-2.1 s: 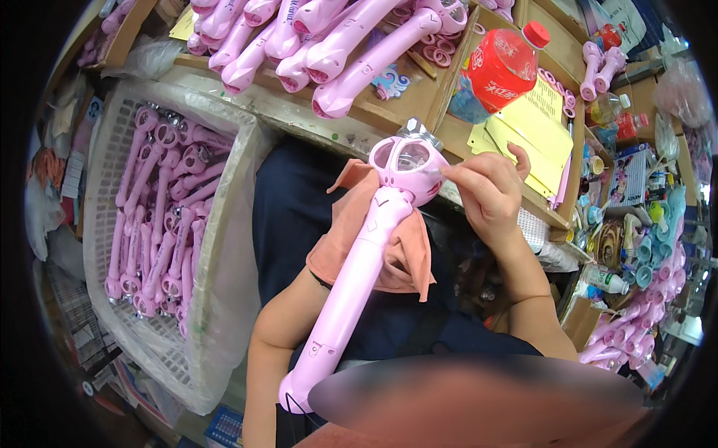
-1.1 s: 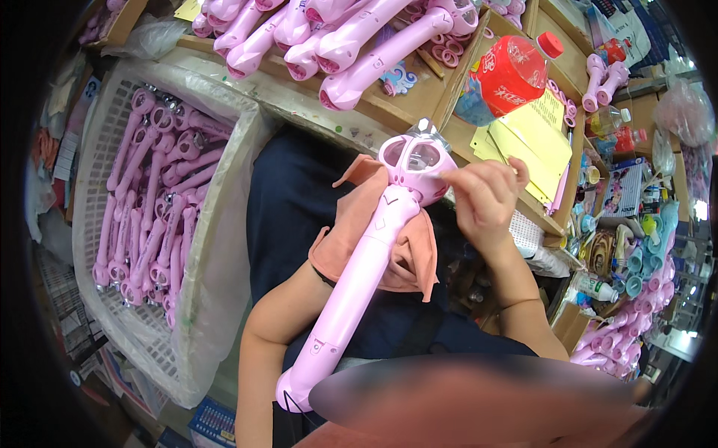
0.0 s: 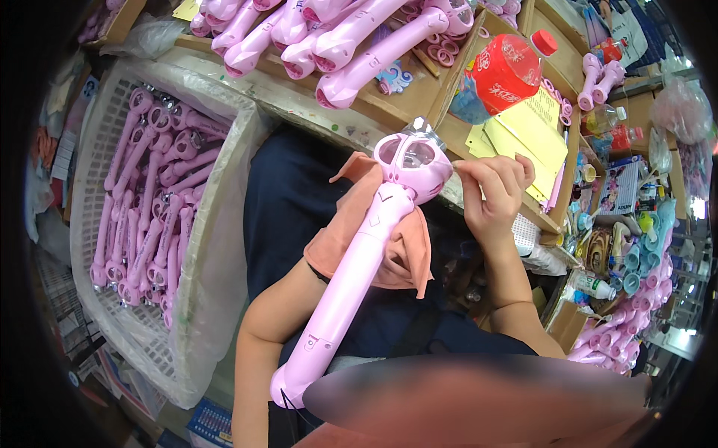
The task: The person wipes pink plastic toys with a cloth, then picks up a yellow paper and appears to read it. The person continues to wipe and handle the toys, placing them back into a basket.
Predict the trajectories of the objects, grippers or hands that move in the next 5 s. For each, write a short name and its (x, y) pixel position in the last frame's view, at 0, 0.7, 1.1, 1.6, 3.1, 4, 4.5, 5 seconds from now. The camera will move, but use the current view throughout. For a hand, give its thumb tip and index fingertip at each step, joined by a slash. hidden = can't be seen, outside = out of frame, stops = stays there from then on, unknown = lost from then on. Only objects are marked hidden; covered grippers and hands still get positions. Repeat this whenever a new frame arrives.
pink toy wand with silver crown: (361, 258) (324, 258) (311, 257) (259, 189) (260, 205) (258, 205) (204, 248) (231, 242)
salmon-pink cloth: (359, 227) (302, 234) (279, 242) (215, 243) (225, 234) (228, 252) (195, 250) (217, 244)
small screwdriver: (494, 148) (494, 148) (494, 148) (494, 148) (494, 148) (494, 148) (494, 148) (514, 151)
left hand: (391, 164)/(411, 172) (356, 209)/(373, 213) (339, 222)/(344, 204) (241, 199)/(253, 203) (259, 195)/(245, 179) (230, 238)/(242, 197) (129, 249)/(202, 199) (175, 202)/(209, 181)
right hand: (457, 183)/(450, 177) (453, 196)/(464, 184) (355, 218)/(360, 187) (302, 277)/(305, 244) (312, 282)/(310, 259) (312, 281)/(308, 256) (403, 214)/(403, 203) (513, 171)/(517, 166)

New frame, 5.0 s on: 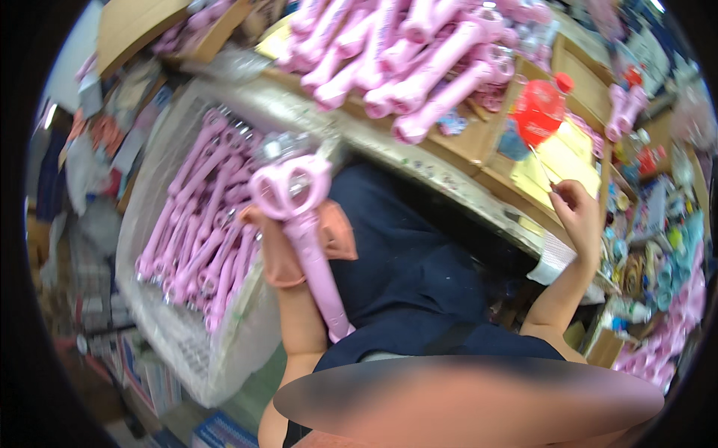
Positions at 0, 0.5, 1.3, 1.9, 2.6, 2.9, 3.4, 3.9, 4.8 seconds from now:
pink toy wand with silver crown: (307, 246) (325, 250) (328, 249) (301, 256) (306, 206) (314, 209) (310, 214) (322, 208) (327, 211)
salmon-pink cloth: (294, 246) (297, 245) (301, 259) (278, 258) (282, 239) (294, 245) (276, 227) (311, 238) (310, 243)
small screwdriver: (551, 183) (360, 242) (376, 225) (354, 241) (362, 283) (369, 282) hidden hidden hidden
left hand: (261, 204)/(293, 193) (296, 214)/(300, 215) (325, 224)/(320, 212) (236, 223)/(259, 194) (284, 211)/(277, 210) (317, 225)/(320, 213) (296, 193)/(281, 193) (335, 226)/(325, 204) (323, 233)/(325, 212)
right hand: (549, 197)/(553, 193) (388, 235)/(389, 223) (395, 227)/(391, 219) (392, 236)/(385, 222) (356, 281)/(370, 262) (359, 283)/(374, 263) (363, 287)/(376, 266) (364, 283)/(378, 264) (369, 287)/(383, 268)

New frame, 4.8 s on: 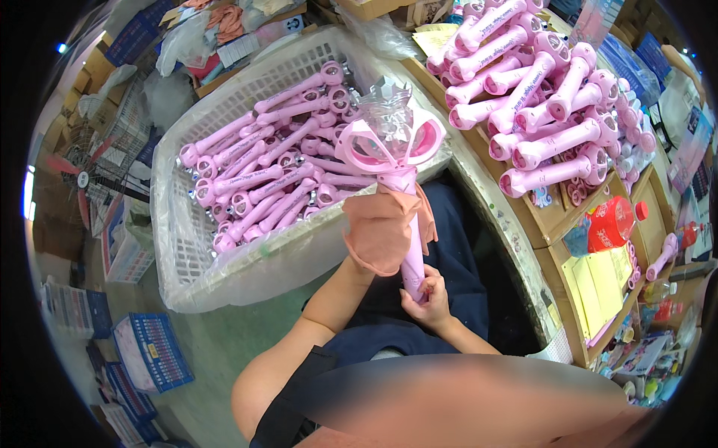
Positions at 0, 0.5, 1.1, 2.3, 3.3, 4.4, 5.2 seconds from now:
pink toy wand with silver crown: (407, 209) (392, 210) (403, 209) (401, 212) (401, 228) (404, 213) (532, 32)
salmon-pink cloth: (381, 227) (361, 209) (380, 232) (376, 231) (374, 210) (419, 223) (367, 239)
left hand: (399, 226)/(409, 210) (389, 178)/(381, 161) (385, 230)/(401, 214) (395, 213)/(407, 210) (404, 188)/(397, 187) (384, 156)/(394, 166) (375, 216)/(395, 210)
right hand: (398, 293)/(421, 284) (398, 300)/(420, 290) (400, 299)/(423, 287) (402, 304)/(423, 292) (594, 298)/(602, 296) (448, 243)/(465, 221) (504, 40)/(517, 42)

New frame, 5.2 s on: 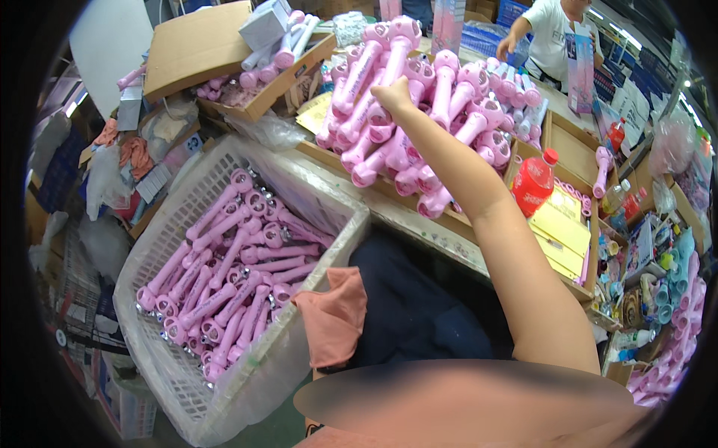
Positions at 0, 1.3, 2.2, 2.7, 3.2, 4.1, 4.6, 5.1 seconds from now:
pink toy wand with silver crown: (393, 69) (384, 84) stops
salmon-pink cloth: (333, 314) (378, 301) (441, 306) (234, 282) (236, 289) (240, 300) stops
small screwdriver: (554, 243) (554, 243) (554, 243) (554, 243) (551, 234) (531, 247) stops
yellow label sheet: (560, 232) (560, 232) (560, 232) (560, 232) (560, 232) (580, 201) (462, 294) (398, 324)
left hand: (330, 292)/(344, 279) (433, 299)/(426, 272) (427, 309)/(429, 295) (207, 289)/(220, 280) (279, 269)/(290, 260) (353, 276)/(361, 271) (396, 278)/(400, 255) (375, 293)/(372, 288)
right hand: (372, 89)/(384, 84) (502, 201)/(552, 194) (449, 290)/(438, 276) (465, 279)/(459, 273) (549, 238)/(552, 237) (604, 200)/(605, 199) (478, 266)/(473, 253) (399, 289)/(396, 282)

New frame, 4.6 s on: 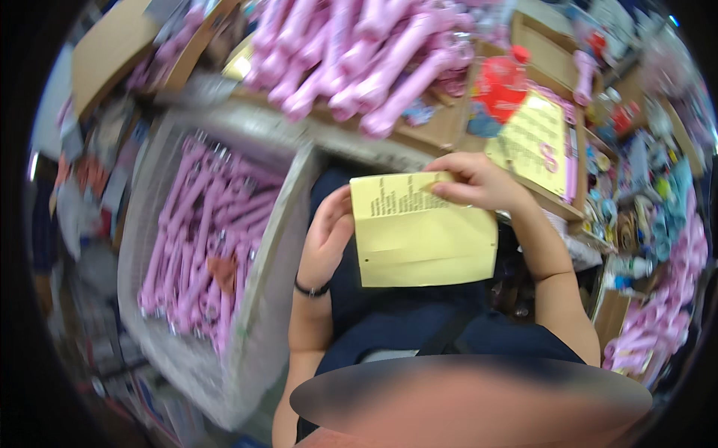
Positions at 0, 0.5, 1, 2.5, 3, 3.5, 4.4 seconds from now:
pink toy wand with silver crown: (374, 11) (374, 11) (374, 11) (374, 11) outside (324, 189) (330, 186)
yellow label sheet: (424, 230) (369, 263) (368, 260) (365, 208) (358, 207) stops
left hand: (348, 218)/(350, 191) (339, 232)/(335, 227) (340, 223)/(333, 217) (332, 169)/(326, 162) (339, 211)/(337, 196) (289, 216)/(279, 152) (305, 216)/(287, 189)
right hand: (441, 191)/(435, 175) (364, 222)/(359, 215) (366, 224)/(357, 214) (417, 54)/(455, 28) (380, 27)/(427, 5) (466, 176)/(427, 113) (396, 156)/(402, 157)

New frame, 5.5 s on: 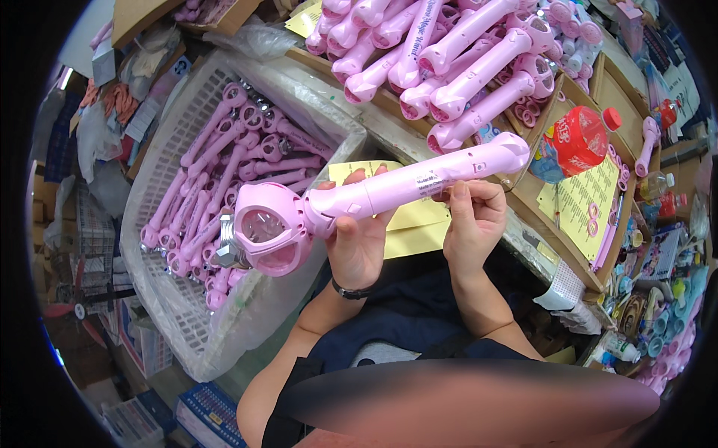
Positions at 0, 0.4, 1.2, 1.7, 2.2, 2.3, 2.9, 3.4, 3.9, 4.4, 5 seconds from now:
pink toy wand with silver crown: (381, 194) (329, 190) (353, 114) (384, 119) (653, 108) (637, 102) hidden hidden hidden hidden hidden
yellow label sheet: (404, 221) (404, 221) (404, 221) (404, 221) (392, 212) (392, 209) (390, 206) (386, 216) stops
left hand: (337, 229)/(334, 179) (308, 229)/(293, 150) (347, 119)/(383, 111) (418, 205)/(400, 158) (418, 274)/(422, 262) (398, 261)/(400, 250) (349, 173)/(337, 156) (358, 185)/(357, 164) (354, 188)/(354, 166) (355, 189)/(355, 169) (353, 176)/(360, 174)
right hand: (457, 189)/(465, 188) (469, 200)/(501, 167) (373, 256)/(366, 228) (396, 250)/(405, 223) (631, 139)/(622, 144) (620, 132)/(614, 138) (610, 188)/(615, 177) (374, 173)/(366, 160) (380, 176)/(371, 161) (382, 177)/(370, 165) (374, 180)/(367, 162)

